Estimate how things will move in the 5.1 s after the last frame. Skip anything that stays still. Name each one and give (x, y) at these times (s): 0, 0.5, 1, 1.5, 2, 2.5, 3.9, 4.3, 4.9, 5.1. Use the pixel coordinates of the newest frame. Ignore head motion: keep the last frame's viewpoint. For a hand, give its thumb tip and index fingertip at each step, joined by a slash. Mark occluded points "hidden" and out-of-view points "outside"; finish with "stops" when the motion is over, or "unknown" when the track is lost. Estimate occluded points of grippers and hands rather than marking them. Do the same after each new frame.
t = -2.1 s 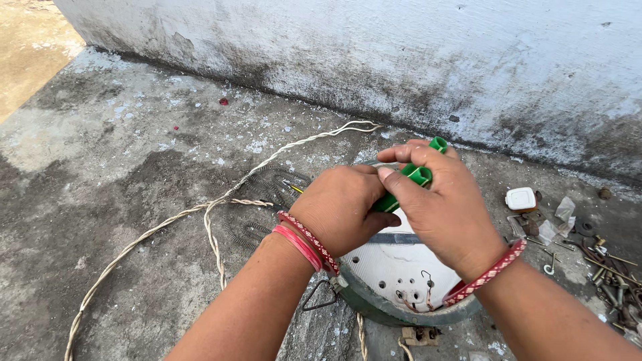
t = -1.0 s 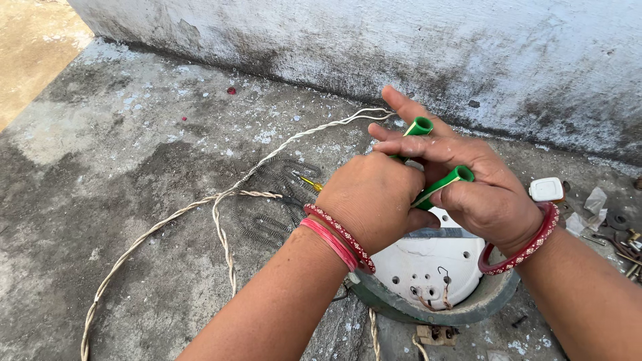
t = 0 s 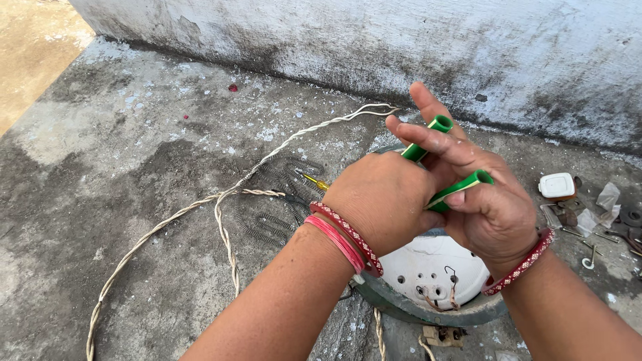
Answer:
pliers with red and green handles: (421, 186) (398, 188) (400, 192) (428, 174) (415, 188) (406, 188) (395, 193) (418, 182) (437, 211) (442, 239)
left hand: (434, 221)/(424, 199) (373, 158)/(363, 164) (378, 157)/(375, 154) (401, 193)/(406, 168) (401, 172)/(409, 151) (397, 168)/(406, 147) (375, 202)/(385, 186) (417, 209)/(409, 189) (362, 172)/(361, 149) (359, 177)/(358, 155)
right hand: (458, 209)/(402, 129) (437, 201)/(388, 158) (415, 179)/(403, 147) (465, 148)/(462, 90) (462, 193)/(425, 163) (444, 191)/(420, 154) (408, 159)/(409, 129) (434, 151)/(450, 117) (430, 266)/(416, 260) (452, 316)/(449, 303)

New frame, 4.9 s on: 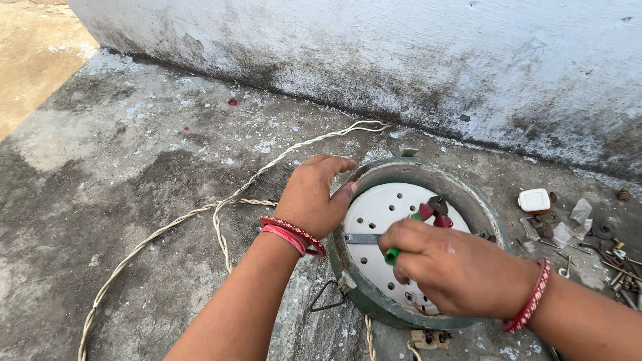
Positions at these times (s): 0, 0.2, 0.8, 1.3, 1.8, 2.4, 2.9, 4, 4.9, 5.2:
pliers with red and green handles: (423, 226) (429, 253) (437, 284) (437, 284) (437, 284) (437, 284) (428, 271) (393, 204) (390, 207) (388, 205)
left hand: (354, 188)/(354, 166) (352, 193)/(350, 171) (350, 212)/(353, 177) (349, 218)/(341, 182) (349, 219)/(342, 183) (350, 216)/(337, 178) (343, 175)/(327, 136) (399, 170)/(414, 137) (405, 173)/(410, 140) (397, 176)/(395, 162)
right hand: (417, 278)/(404, 272) (438, 327)/(436, 315) (385, 253)/(385, 244) (355, 248)/(352, 238) (351, 248)/(354, 238) (444, 264)/(423, 254) (449, 330)/(427, 322) (406, 221)/(393, 195) (424, 222)/(400, 194) (411, 218)/(392, 208)

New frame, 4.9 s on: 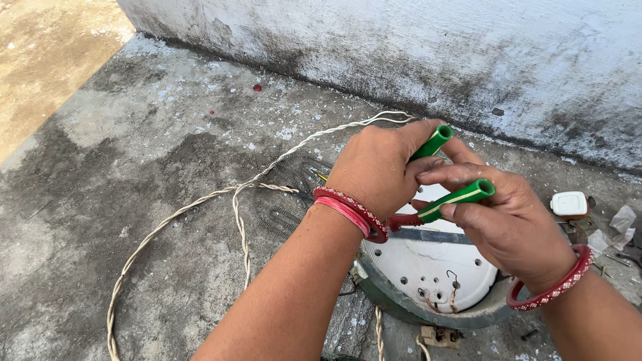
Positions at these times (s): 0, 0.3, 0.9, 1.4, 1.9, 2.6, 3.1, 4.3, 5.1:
pliers with red and green handles: (416, 193) (413, 191) (404, 192) (398, 181) (418, 197) (416, 194) (415, 187) (419, 197) (413, 191)
left hand: (434, 159)/(442, 126) (425, 162)/(424, 149) (343, 158)/(344, 104) (354, 165)/(363, 122) (364, 164)/(375, 125) (405, 189)/(414, 162) (402, 172)/(402, 165) (399, 194)/(410, 178) (399, 183)/(405, 168)
right hand: (450, 211)/(428, 181) (436, 207)/(417, 195) (425, 164)/(402, 163) (421, 131)/(395, 138) (458, 145)/(448, 145) (449, 204)/(424, 139) (441, 189)/(408, 127) (456, 207)/(423, 146) (439, 200)/(410, 134)

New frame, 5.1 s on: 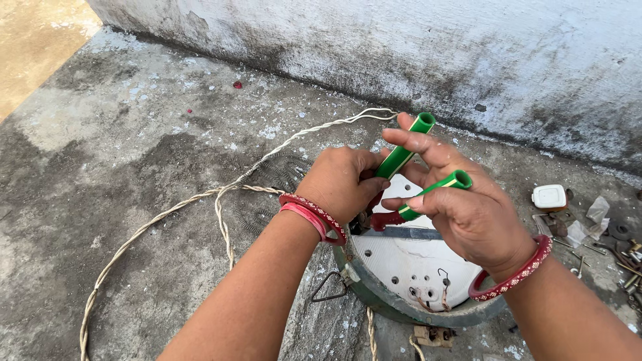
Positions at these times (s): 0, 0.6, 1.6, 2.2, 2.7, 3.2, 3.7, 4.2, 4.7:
pliers with red and green handles: (397, 193) (388, 191) (405, 201) (402, 191) (403, 200) (391, 193) (426, 195) (444, 275) (444, 284)
left hand: (382, 184)/(388, 168) (362, 180)/(368, 173) (386, 198)/(398, 176) (375, 190)/(382, 175) (375, 195)/(388, 177) (362, 188)/(370, 172) (355, 188)/(363, 165) (355, 206)/(355, 166) (354, 206)/(353, 165)
right hand: (423, 203)/(392, 134) (397, 179)/(380, 141) (434, 216)/(404, 151) (439, 209)/(403, 152) (434, 224)/(400, 178) (400, 175)/(388, 135) (478, 149)/(469, 126) (455, 356)/(463, 341) (452, 348)/(414, 318)

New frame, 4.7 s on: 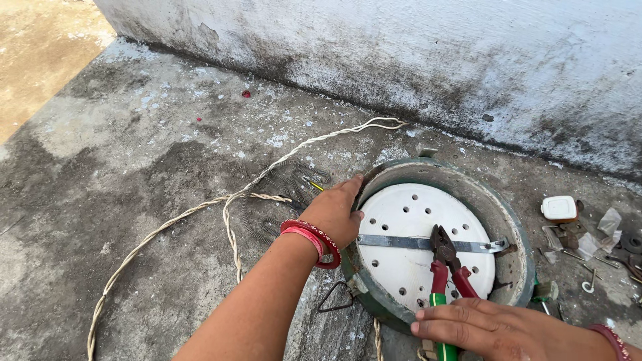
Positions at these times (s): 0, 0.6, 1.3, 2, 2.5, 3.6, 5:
pliers with red and green handles: (451, 295) (454, 302) (454, 302) (454, 302) (454, 302) (434, 212) (401, 201)
left hand: (361, 214)/(360, 174) (359, 214)/(356, 175) (360, 216)/(356, 176) (360, 215)/(356, 177) (356, 208)/(351, 166) (434, 201)/(438, 184) (403, 192)/(400, 181)
right hand: (460, 360)/(421, 329) (372, 243)/(365, 232) (367, 241)/(366, 231) (365, 240)/(366, 236) (464, 282)/(437, 274) (452, 249)/(427, 193) (409, 230)/(414, 158)

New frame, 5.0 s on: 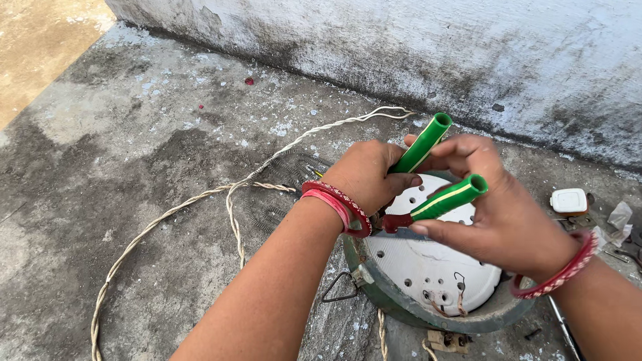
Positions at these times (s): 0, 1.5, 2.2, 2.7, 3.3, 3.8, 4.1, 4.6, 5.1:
pliers with red and green handles: (411, 193) (434, 190) (442, 183) (447, 209) (433, 192) (426, 191) (419, 193) (415, 197) (409, 192)
left hand: (413, 184)/(409, 172) (387, 173)/(384, 144) (452, 223)/(450, 199) (446, 195)/(461, 164) (431, 170)/(452, 147) (420, 171)/(441, 146) (416, 163)/(433, 144) (416, 170)/(430, 149) (404, 164)/(413, 150)
right hand: (420, 221)/(428, 146) (427, 181)/(489, 138) (467, 190)/(499, 135) (483, 223)/(492, 196) (466, 198)/(483, 194) (456, 199)/(475, 190) (446, 192)/(462, 177) (431, 202)/(446, 191) (424, 216)/(425, 123)

